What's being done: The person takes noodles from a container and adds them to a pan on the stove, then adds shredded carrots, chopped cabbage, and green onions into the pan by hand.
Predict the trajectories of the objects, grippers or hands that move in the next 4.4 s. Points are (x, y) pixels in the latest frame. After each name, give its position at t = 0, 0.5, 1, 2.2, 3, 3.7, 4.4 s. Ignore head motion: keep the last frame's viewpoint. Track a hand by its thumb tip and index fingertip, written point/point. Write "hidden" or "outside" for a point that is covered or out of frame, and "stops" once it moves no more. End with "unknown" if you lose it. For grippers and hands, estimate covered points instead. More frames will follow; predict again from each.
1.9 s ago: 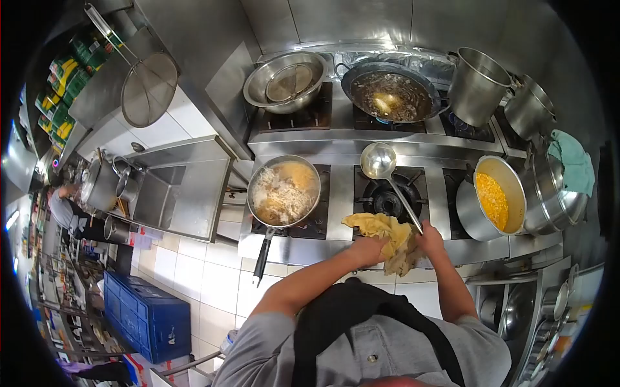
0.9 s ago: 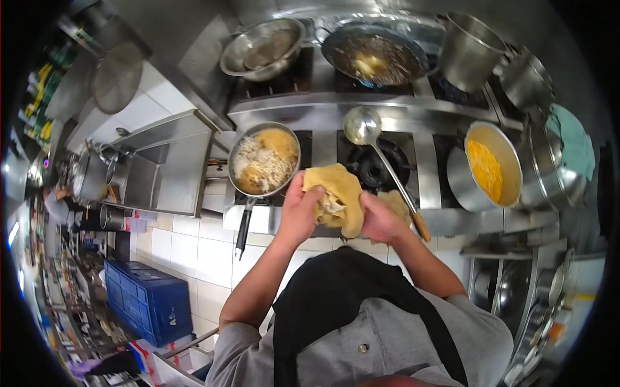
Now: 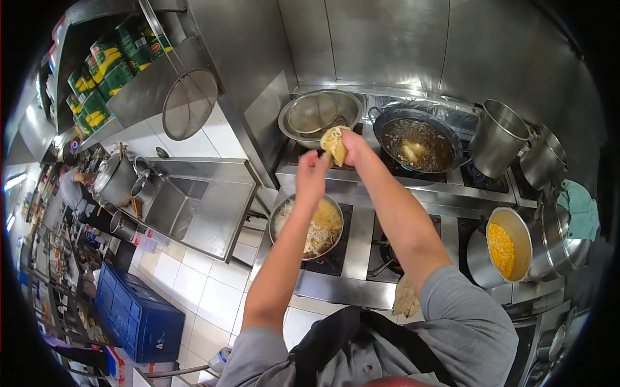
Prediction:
yellow cloth: (334, 144) (476, 176) (451, 190) (462, 200) (456, 192) (433, 187) outside
small mesh skimmer: (313, 113) (446, 115) (424, 148) (438, 111) (439, 147) (430, 147) hidden
left hand: (322, 158)/(321, 157) (317, 306)/(320, 301) (335, 312)/(338, 306) (353, 312)/(355, 307) (349, 320)/(352, 313) (356, 329)/(357, 323) outside/(243, 386)
right hand: (333, 129)/(326, 131) (476, 167)/(473, 169) (457, 173)/(450, 176) (465, 197)/(467, 196) (463, 177)/(457, 180) (448, 172)/(440, 170) outside/(267, 375)

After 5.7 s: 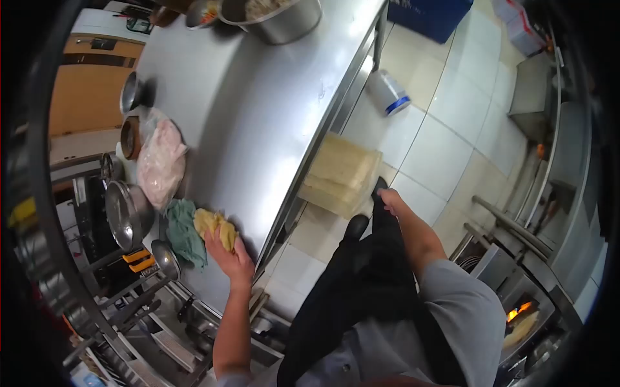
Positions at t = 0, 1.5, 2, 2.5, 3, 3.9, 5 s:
beige rag: (426, 372) (426, 372) (430, 372) (451, 353) (426, 341) (481, 304) (474, 356)
left hand: (236, 239)/(218, 227) (371, 302)/(368, 280) (416, 342)/(420, 330) (457, 361)/(457, 358) (430, 340)/(426, 332) (392, 314)/(388, 306) (361, 289)/(358, 278)
right hand: (378, 190)/(382, 193) (396, 339)/(398, 334) (426, 383)/(429, 384) (451, 374)/(462, 374) (435, 353)/(439, 346) (471, 318)/(471, 315) (478, 360)/(479, 360)

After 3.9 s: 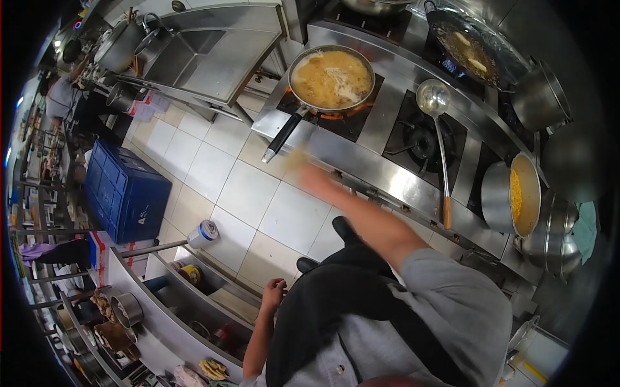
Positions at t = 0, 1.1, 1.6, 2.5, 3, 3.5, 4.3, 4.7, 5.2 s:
beige rag: (294, 166) (375, 133) (272, 176) (270, 214) (395, 114) (343, 212) (394, 167) stops
left hand: (284, 281)/(284, 281) (278, 298)/(276, 297) (273, 306)/(272, 305) (278, 318)/(279, 318) (252, 268)/(253, 268) (283, 283)/(281, 281) (260, 285)/(258, 284) unknown
right hand: (304, 178)/(303, 178) (373, 128)/(376, 123) (275, 173)/(275, 169) (263, 210)/(268, 211) (400, 123)/(404, 116) (348, 208)/(347, 204) (328, 210)/(324, 203) (271, 261)/(269, 256) (262, 268)/(261, 260)

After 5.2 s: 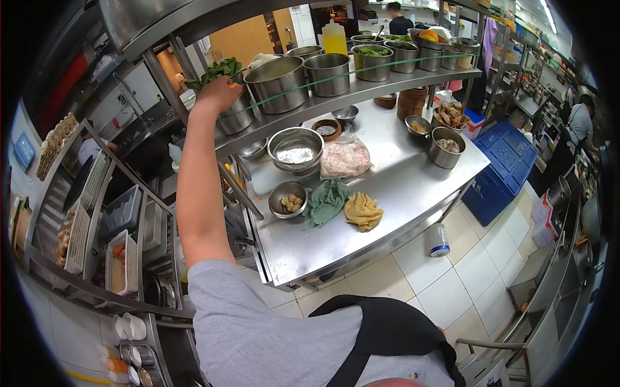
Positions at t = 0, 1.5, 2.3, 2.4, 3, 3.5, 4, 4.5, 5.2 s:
handful of shredded carrots: hidden (237, 67) (536, 366) outside hidden hidden outside stops
steel container of chopped cabbage: (278, 84) (278, 84) (278, 84) (278, 84) (278, 84) (278, 84) (278, 84) (278, 84) (276, 70)
left hand: (241, 86)/(227, 81) (246, 44)/(247, 56) unknown
right hand: (427, 334)/(431, 333) (417, 339)/(421, 337) outside outside outside outside outside outside (420, 357)/(420, 357)

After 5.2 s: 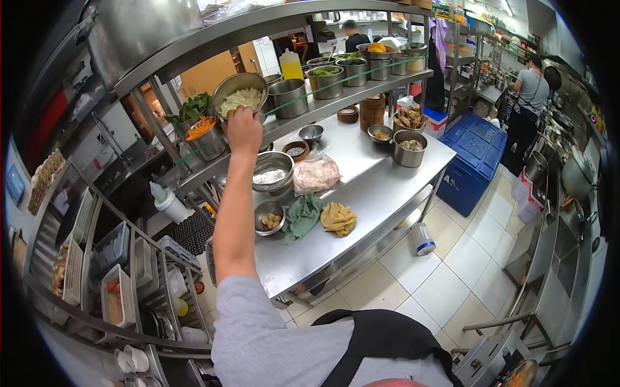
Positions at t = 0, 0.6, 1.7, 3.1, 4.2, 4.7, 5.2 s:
steel container of chopped cabbage: (242, 100) (439, 233) (482, 383) hidden hidden hidden hidden
left hand: (259, 115)/(252, 114) (413, 268)/(418, 263) outside unknown
right hand: (424, 346)/(424, 347) (462, 301)/(459, 299) outside unknown

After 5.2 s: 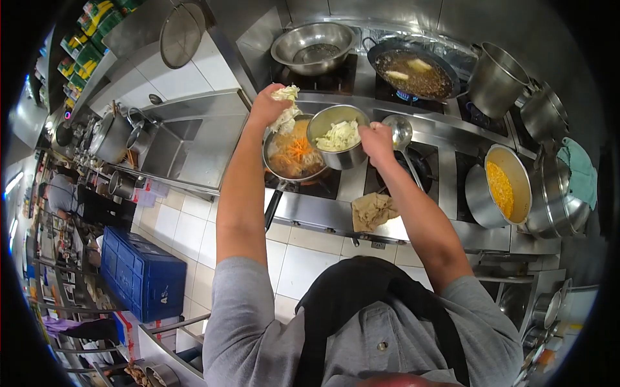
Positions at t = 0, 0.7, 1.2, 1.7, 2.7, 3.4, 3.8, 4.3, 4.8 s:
steel container of chopped cabbage: (340, 136) (356, 136) (361, 141) (348, 140) (362, 140) (380, 144) (313, 173) (233, 377) outside
handful of chopped cabbage: (285, 104) (294, 131) (297, 149) stops
small handful of chopped cabbage: hidden hidden hidden (351, 147) (289, 114) (301, 140) hidden hidden hidden
left hand: (291, 103)/(285, 91) (295, 122)/(290, 115) (297, 123)/(286, 114) (348, 158)/(352, 145) (293, 121)/(287, 112) (293, 122)/(295, 119) (300, 205)/(294, 194) (262, 377)/(256, 383) outside
right hand: (361, 128)/(365, 138) (379, 132)/(385, 142) (384, 139)/(392, 149) (371, 136)/(379, 148) (381, 136)/(386, 146) (401, 146)/(407, 155) (338, 167)/(339, 171) (257, 320)/(263, 321) (293, 337)/(297, 332)

